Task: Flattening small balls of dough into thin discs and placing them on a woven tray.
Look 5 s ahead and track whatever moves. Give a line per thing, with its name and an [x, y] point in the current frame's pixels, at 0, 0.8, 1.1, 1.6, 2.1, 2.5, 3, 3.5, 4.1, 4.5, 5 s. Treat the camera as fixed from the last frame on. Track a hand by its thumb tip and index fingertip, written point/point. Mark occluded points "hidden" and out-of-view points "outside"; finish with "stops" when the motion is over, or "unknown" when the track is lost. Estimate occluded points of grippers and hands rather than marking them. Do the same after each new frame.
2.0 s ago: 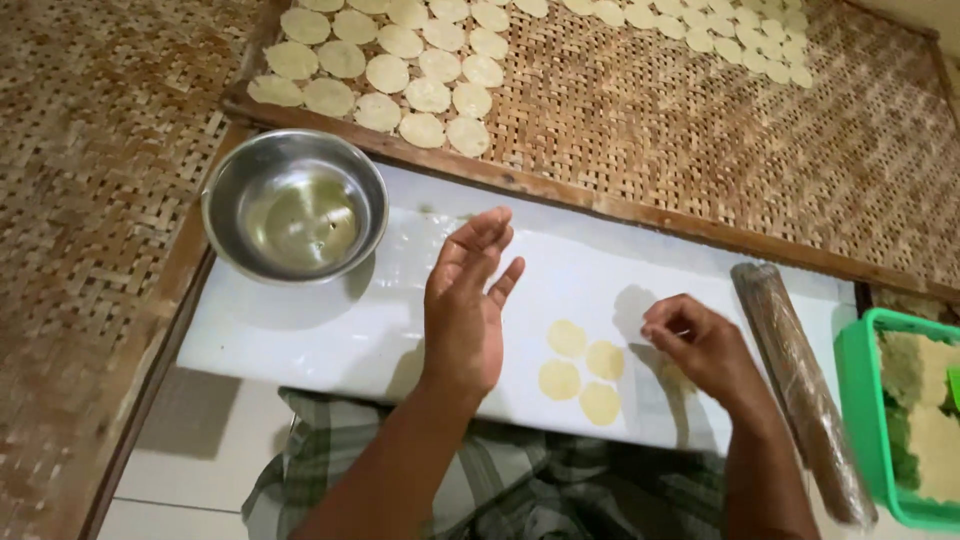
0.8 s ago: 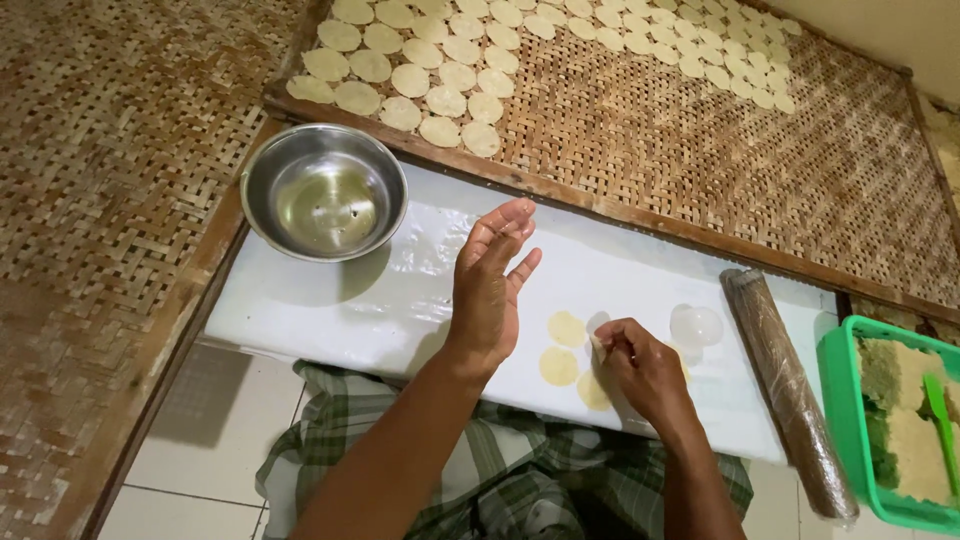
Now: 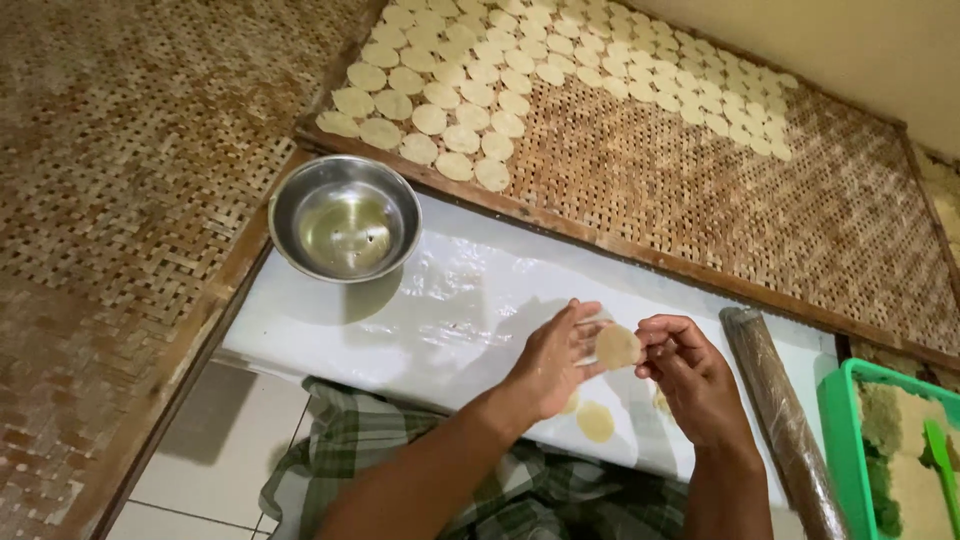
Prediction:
thin round dough disc: [617, 347] [606, 329] [626, 290] [590, 121] [556, 91] [555, 92] [552, 90] [552, 93] [549, 95] stops
left hand: [570, 306]/[593, 306] [564, 306]/[588, 301] [563, 306]/[577, 300] [556, 303]/[572, 300] [562, 306]/[573, 296] [559, 302]/[572, 294] [559, 302]/[571, 291] [557, 299]/[571, 288] [555, 302]/[568, 289] [550, 300]/[564, 286] [516, 263]/[526, 251]
right hand: [659, 341]/[649, 329] [636, 325]/[633, 301] [651, 285]/[645, 267] [612, 111]/[603, 105] [582, 92]/[579, 85] [583, 96]/[577, 88] [581, 93]/[574, 87] [586, 89]/[577, 85] [581, 109]/[570, 92] [572, 112]/[566, 111] [635, 251]/[632, 240]

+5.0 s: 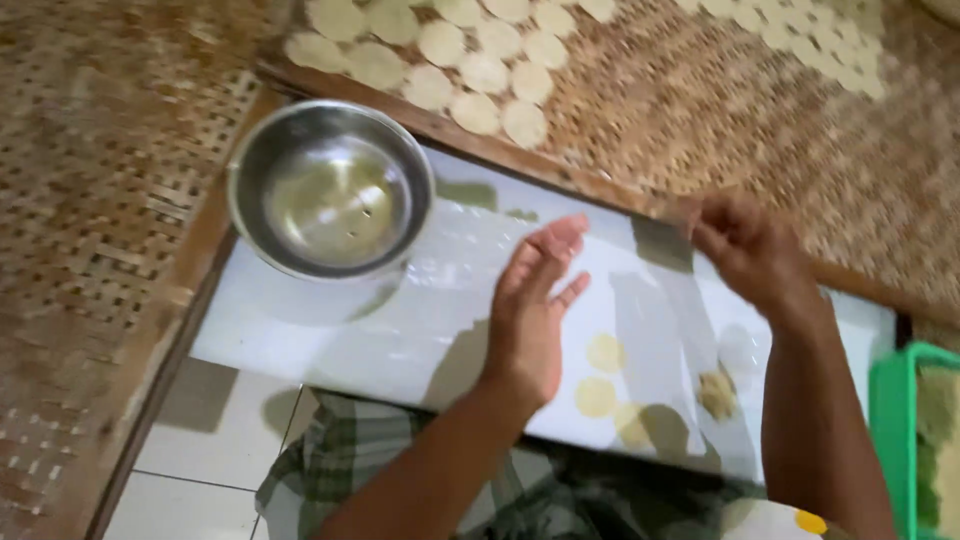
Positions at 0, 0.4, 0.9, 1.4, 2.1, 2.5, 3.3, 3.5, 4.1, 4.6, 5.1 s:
thin round dough disc: [634, 424] [634, 424] [626, 419] [647, 409] [683, 350] [689, 371] [698, 218] [667, 131] [618, 36] [613, 38] [610, 41]
left hand: [558, 251]/[571, 231] [582, 245]/[588, 218] [590, 254]/[594, 221] [598, 262]/[608, 234] [617, 308]/[637, 300] [638, 322]/[661, 315] [634, 322]/[649, 297] [633, 313]/[652, 293] [620, 305]/[637, 289] stops
right hand: [694, 229]/[691, 213] [643, 404]/[650, 397] [618, 424]/[628, 400] [667, 406]/[662, 374] [732, 366]/[726, 337] [726, 354]/[699, 324] [742, 206]/[730, 184] [708, 119]/[695, 103] [655, 37]/[647, 24] [653, 42]/[640, 28] [652, 36]/[637, 29]

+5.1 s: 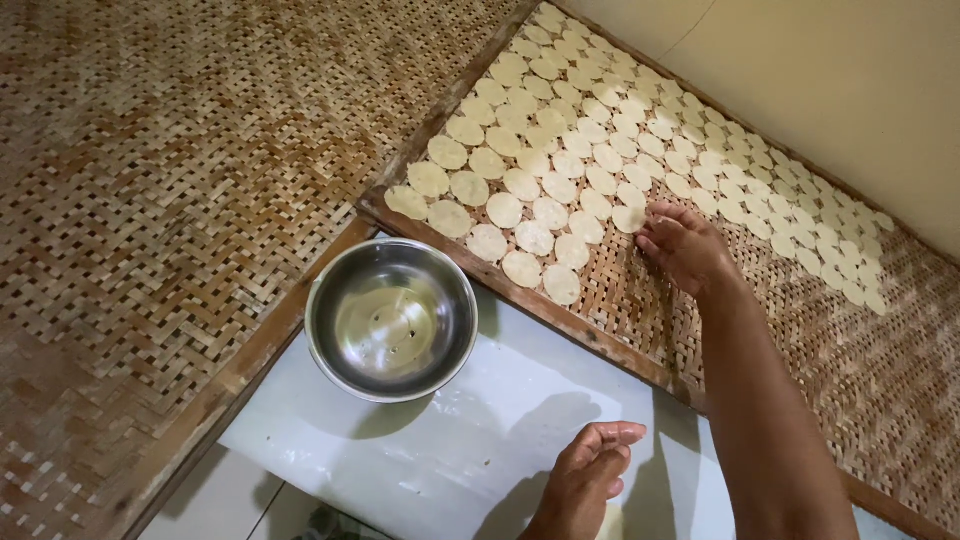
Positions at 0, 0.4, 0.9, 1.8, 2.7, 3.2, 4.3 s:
thin round dough disc: [612, 523] [612, 523] [612, 523] [612, 523] [629, 537] [654, 537] [636, 232]
left hand: [620, 450]/[637, 437] [620, 455]/[638, 439] [617, 449]/[634, 434] [601, 408]/[612, 384] [609, 427]/[619, 393] [612, 427]/[622, 392] [610, 414]/[620, 394]
right hand: [663, 217]/[652, 208] [656, 220]/[645, 208] [636, 257]/[631, 214] [646, 489]/[654, 478] [639, 508]/[636, 478] [685, 506]/[666, 484] [658, 231]/[653, 218]

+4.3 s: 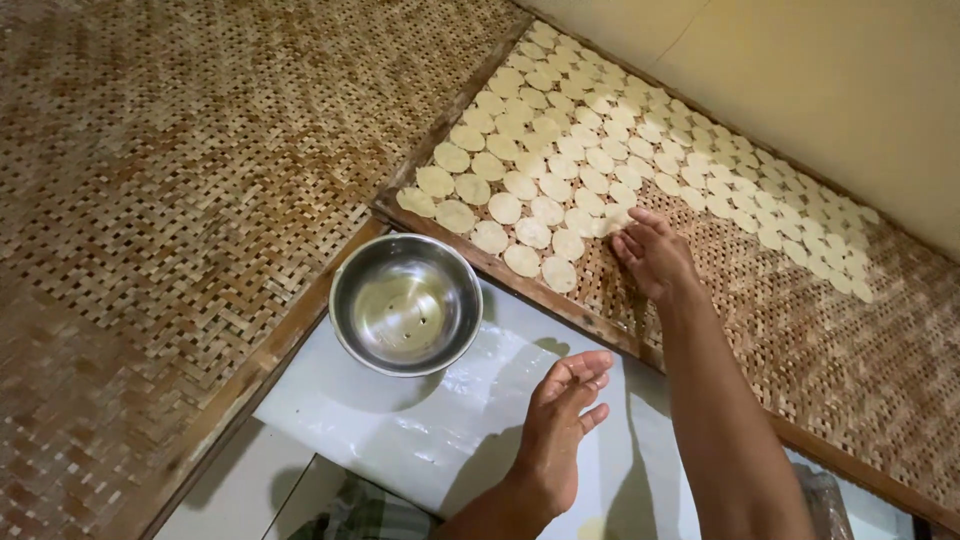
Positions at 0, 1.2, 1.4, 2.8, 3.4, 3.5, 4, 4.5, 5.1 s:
thin round dough disc: [593, 531] [593, 531] [593, 531] [583, 512] [623, 503] [636, 501] [680, 374] [593, 220] [605, 227]
left hand: [592, 380]/[601, 364] [600, 379]/[608, 365] [596, 380]/[606, 365] [586, 365]/[592, 335] [585, 366]/[593, 336] [584, 366]/[592, 337] [583, 356]/[589, 335] [582, 358]/[590, 340] [590, 358]/[596, 342]
right hand: [637, 222]/[632, 211] [640, 232]/[635, 219] [644, 243]/[634, 222] [572, 514]/[591, 496] [647, 498]/[638, 469] [661, 492]/[651, 465] [720, 371]/[710, 361] [624, 219]/[626, 205] [630, 242]/[631, 227]

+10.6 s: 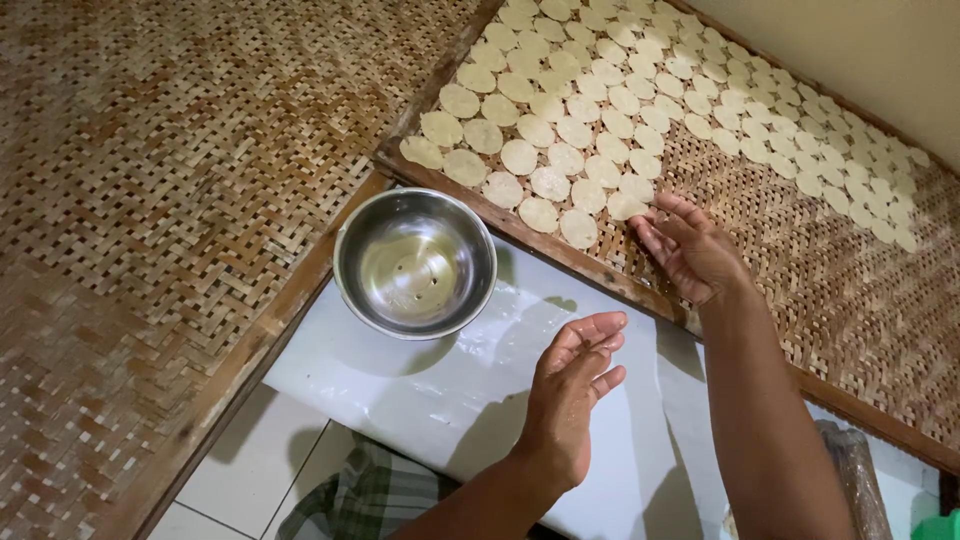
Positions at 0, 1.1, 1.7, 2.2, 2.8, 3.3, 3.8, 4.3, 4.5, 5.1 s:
small lump of yellow dough: [733, 520] [733, 520] [733, 520] [736, 538] outside [850, 530] [834, 515] [827, 522] stops
left hand: [604, 344]/[613, 322] [604, 342]/[612, 320] [610, 345]/[620, 320] [652, 363]/[660, 331] [657, 368]/[665, 335] [632, 354]/[636, 322] stops
right hand: [661, 218]/[660, 199] [667, 223]/[658, 202] [756, 328]/[744, 300] outside/[738, 511] outside/[850, 535] [814, 536]/[830, 498] [823, 535]/[822, 508] outside outside outside

